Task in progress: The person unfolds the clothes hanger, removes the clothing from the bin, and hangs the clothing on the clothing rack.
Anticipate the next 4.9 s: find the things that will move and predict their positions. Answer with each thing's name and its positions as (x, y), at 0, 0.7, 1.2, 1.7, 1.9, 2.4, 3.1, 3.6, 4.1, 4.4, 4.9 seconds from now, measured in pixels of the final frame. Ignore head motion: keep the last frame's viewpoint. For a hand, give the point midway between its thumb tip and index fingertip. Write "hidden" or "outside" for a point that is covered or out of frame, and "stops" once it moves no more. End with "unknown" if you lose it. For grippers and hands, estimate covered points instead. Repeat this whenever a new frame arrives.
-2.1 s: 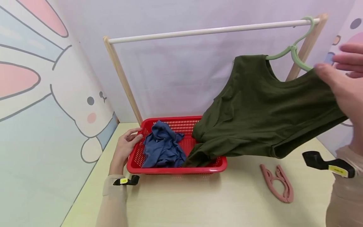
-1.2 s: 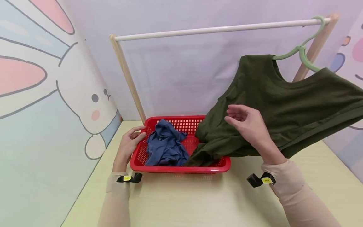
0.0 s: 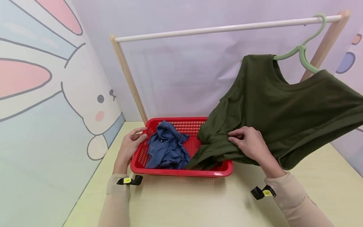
right hand: (230, 139) (242, 128) (266, 117) (280, 111) (283, 110) (282, 107) (257, 105) (244, 115) (234, 125) (230, 131) (228, 136)

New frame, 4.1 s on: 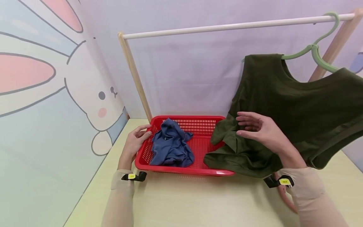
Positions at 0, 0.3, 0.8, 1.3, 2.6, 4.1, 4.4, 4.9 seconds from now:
dark green sleeveless top: (282, 115) (282, 115) (282, 115) (283, 115) (290, 108) (299, 116) stops
right hand: (239, 124) (234, 130) (232, 135) (233, 136) (263, 120) (301, 105) (307, 102) (342, 109)

